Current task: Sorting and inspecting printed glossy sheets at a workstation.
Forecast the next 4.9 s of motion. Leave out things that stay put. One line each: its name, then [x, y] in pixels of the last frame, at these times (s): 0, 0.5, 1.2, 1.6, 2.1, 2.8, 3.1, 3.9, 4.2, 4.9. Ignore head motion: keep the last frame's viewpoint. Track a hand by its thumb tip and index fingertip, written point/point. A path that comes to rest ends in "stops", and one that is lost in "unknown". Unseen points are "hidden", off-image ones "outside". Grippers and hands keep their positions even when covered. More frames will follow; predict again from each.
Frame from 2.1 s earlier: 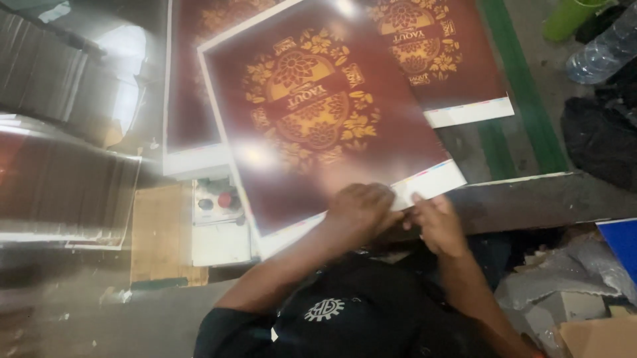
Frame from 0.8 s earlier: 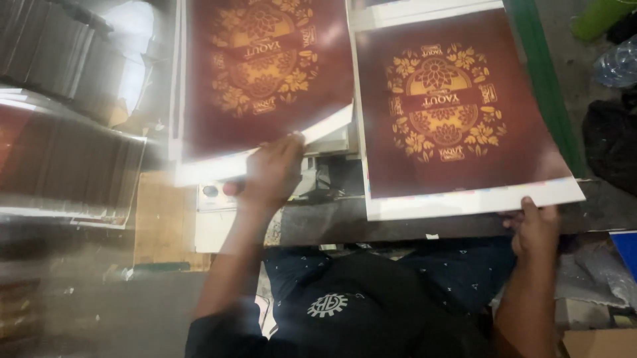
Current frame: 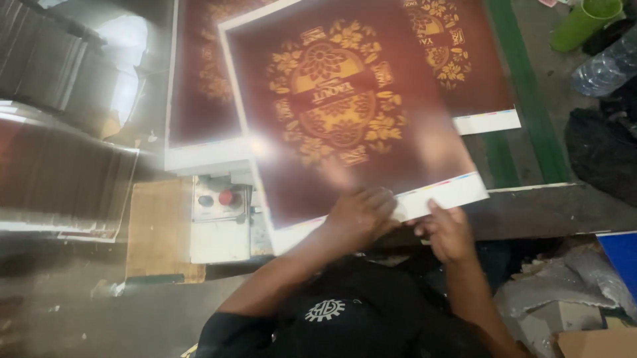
maroon and gold printed sheet: [332, 95] [427, 110] [435, 127] [424, 81] [420, 49] hidden hidden hidden hidden hidden
maroon and gold printed sheet: [214, 48] [214, 48] [249, 52] [245, 72] [293, 104] [423, 105] [449, 131] [426, 75] [426, 75] hidden
maroon and gold printed sheet: hidden hidden hidden hidden [197, 57] [197, 57] [250, 47] [264, 79] [289, 94] [414, 102]
left hand: [393, 222]/[391, 201] [294, 161]/[279, 129] [263, 137]/[267, 137] [291, 159]/[293, 156] [394, 219]/[381, 213] [298, 154]/[284, 124] [294, 149]/[279, 132] [314, 169]/[308, 169] [374, 202]/[359, 200] [300, 152]/[287, 123]
right hand: [431, 202]/[421, 204] [520, 216]/[521, 208] [521, 225]/[522, 215] [504, 170]/[504, 163] [406, 218]/[397, 207] [524, 216]/[527, 203] [545, 234]/[547, 224] [498, 175]/[501, 168] [431, 206]/[425, 191] [518, 210]/[520, 200]

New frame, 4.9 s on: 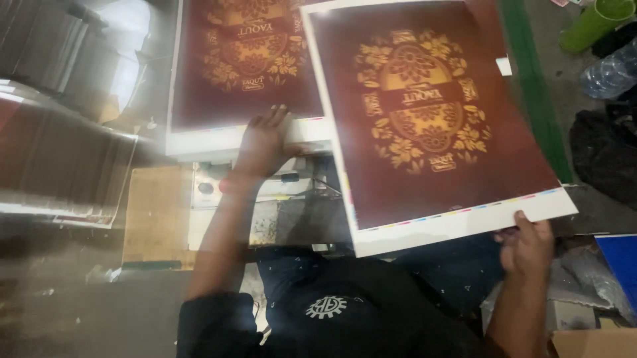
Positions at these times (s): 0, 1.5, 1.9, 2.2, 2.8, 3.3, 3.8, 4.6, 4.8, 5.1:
maroon and gold printed sheet: [420, 97] [448, 36] [448, 36] hidden hidden hidden hidden hidden hidden hidden
maroon and gold printed sheet: [255, 30] [315, 82] [367, 92] [447, 100] [446, 124] [430, 27] [430, 27] [430, 27] hidden hidden
maroon and gold printed sheet: hidden hidden [243, 34] [243, 34] [254, 38] [275, 80] [323, 96] [457, 126] [459, 134] [441, 114]
maroon and gold printed sheet: hidden hidden hidden hidden hidden hidden [203, 51] [203, 51] [261, 36] [260, 40]
left hand: [302, 144]/[290, 114] [395, 205]/[381, 198] [357, 159]/[349, 159] [308, 147]/[297, 113] [279, 117]/[278, 117] [330, 177]/[325, 173] [404, 219]/[396, 207] [301, 144]/[290, 117] [293, 126]/[290, 119] [288, 129]/[287, 132]
right hand: [517, 212]/[520, 201] [414, 211]/[407, 196] [476, 199]/[475, 190] [532, 220]/[531, 212] [521, 224]/[521, 215] [509, 194]/[511, 185] [422, 206]/[413, 204] [554, 237]/[556, 227] [554, 242]/[556, 231] [529, 210]/[531, 199]

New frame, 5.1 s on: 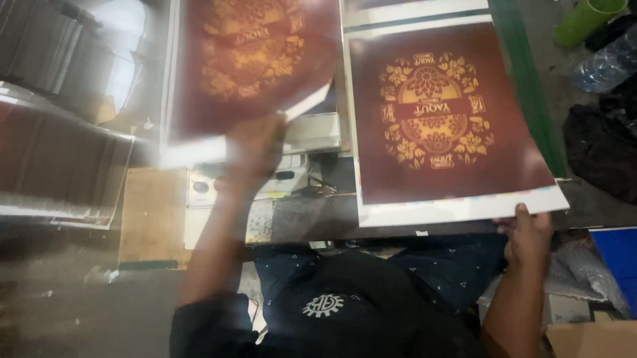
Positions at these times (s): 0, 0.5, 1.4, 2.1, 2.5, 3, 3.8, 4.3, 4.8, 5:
maroon and gold printed sheet: [431, 108] [412, 54] hidden hidden hidden hidden hidden hidden hidden hidden
maroon and gold printed sheet: [253, 36] [259, 68] [417, 101] [434, 116] [421, 69] [403, 15] [403, 15] hidden hidden hidden
maroon and gold printed sheet: hidden hidden [246, 25] [250, 33] [242, 39] [312, 79] [446, 118] [432, 109] [420, 61] [414, 44]
maroon and gold printed sheet: hidden hidden hidden hidden hidden [195, 40] [195, 40] [246, 29] [251, 49] [263, 58]
left hand: [282, 125]/[281, 128] [341, 176]/[329, 172] [300, 139]/[285, 106] [274, 110]/[273, 114] [278, 128]/[277, 131] [395, 215]/[389, 201] [296, 140]/[284, 106] [266, 110]/[266, 111] [285, 144]/[282, 137] [323, 169]/[316, 163]
right hand: [519, 203]/[521, 193] [479, 177]/[483, 165] [514, 212]/[515, 203] [519, 215]/[521, 206] [506, 166]/[510, 157] [407, 202]/[396, 199] [531, 227]/[534, 218] [503, 212]/[507, 203] [492, 154]/[495, 148] [456, 175]/[459, 163]

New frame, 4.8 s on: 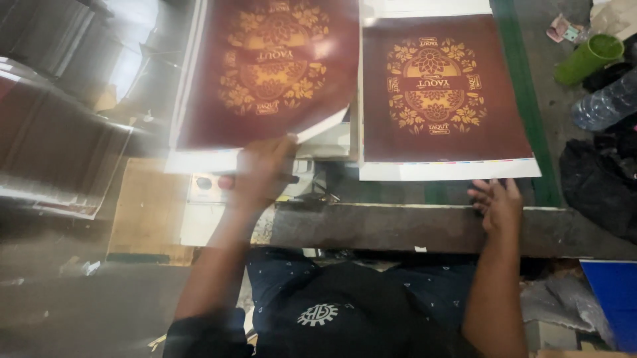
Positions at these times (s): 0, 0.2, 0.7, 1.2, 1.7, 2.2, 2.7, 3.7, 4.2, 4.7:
maroon and gold printed sheet: [433, 85] [432, 69] [432, 69] hidden hidden hidden hidden hidden hidden hidden
maroon and gold printed sheet: [275, 58] [288, 67] [348, 96] [438, 120] [440, 129] [429, 82] [429, 82] hidden hidden hidden
maroon and gold printed sheet: hidden hidden [228, 43] [228, 43] [272, 34] [287, 71] [330, 99] [450, 140] [439, 111] [433, 58]
maroon and gold printed sheet: hidden hidden hidden hidden hidden hidden [215, 54] [273, 37] [277, 54] [277, 59]
left hand: [297, 151]/[294, 144] [331, 179]/[325, 173] [369, 196]/[363, 187] [298, 149]/[285, 126] [280, 117]/[278, 122] [331, 178]/[326, 180] [383, 214]/[379, 204] [279, 116]/[278, 118] [284, 146]/[286, 142] [304, 159]/[304, 159]
right hand: [492, 179]/[495, 174] [456, 197]/[460, 185] [439, 209]/[434, 202] [520, 242]/[523, 231] [508, 235]/[513, 224] [484, 193]/[494, 183] [423, 210]/[416, 207] [523, 256]/[526, 249] [501, 207]/[506, 198] [476, 158]/[481, 153]

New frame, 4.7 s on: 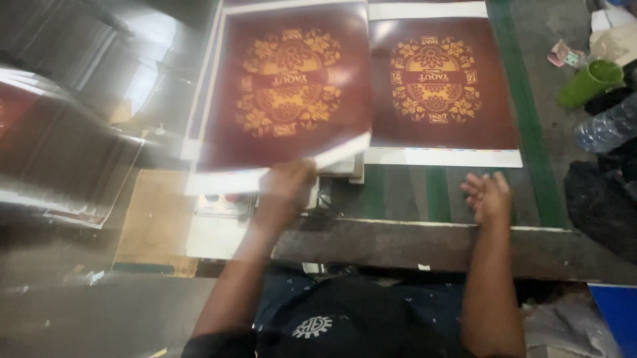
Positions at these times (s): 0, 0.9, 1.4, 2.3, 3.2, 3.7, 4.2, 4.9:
maroon and gold printed sheet: [289, 80] [442, 130] [451, 153] [467, 72] hidden hidden hidden hidden
maroon and gold printed sheet: hidden [289, 63] [294, 66] [347, 114] [458, 164] [447, 121] [464, 85] hidden
maroon and gold printed sheet: hidden hidden hidden [361, 42] [361, 42] [339, 58] [379, 109] [450, 139]
left hand: [312, 172]/[312, 172] [316, 169]/[308, 140] [303, 144]/[302, 143] [410, 244]/[404, 228] [314, 160]/[309, 132] [299, 126]/[301, 126] [394, 233]/[389, 224] [314, 161]/[308, 130]
right hand: [482, 175]/[487, 170] [513, 253]/[517, 244] [514, 254]/[516, 245] [417, 234]/[408, 229] [537, 274]/[536, 269] [519, 210]/[520, 202] [404, 239]/[397, 223] [522, 258]/[525, 249]

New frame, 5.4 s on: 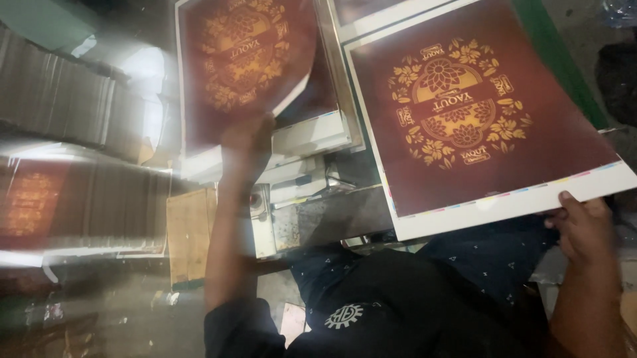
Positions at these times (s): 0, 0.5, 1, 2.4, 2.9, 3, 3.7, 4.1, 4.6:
maroon and gold printed sheet: [447, 100] [426, 55] [420, 9] hidden hidden hidden hidden hidden hidden
maroon and gold printed sheet: [243, 50] [237, 83] [303, 97] [432, 82] [410, 33] [410, 33] hidden hidden hidden
maroon and gold printed sheet: hidden hidden [220, 27] [247, 69] [271, 93] [286, 97] [403, 84] [460, 101] [438, 81]
maroon and gold printed sheet: hidden hidden hidden hidden [204, 21] [204, 21] [204, 21] [234, 54] [237, 67]
left hand: [274, 127]/[273, 127] [310, 160]/[307, 161] [413, 204]/[401, 195] [285, 143]/[286, 139] [364, 190]/[352, 188] [388, 196]/[375, 194] [299, 147]/[292, 129] [296, 145]/[283, 130] [280, 146]/[282, 150]
right hand: [560, 194]/[562, 182] [529, 146]/[529, 139] [426, 194]/[417, 192] [543, 162]/[542, 155] [485, 166]/[483, 153] [446, 185]/[440, 172] [541, 177]/[540, 168] [584, 200]/[583, 197] [548, 165]/[550, 156]

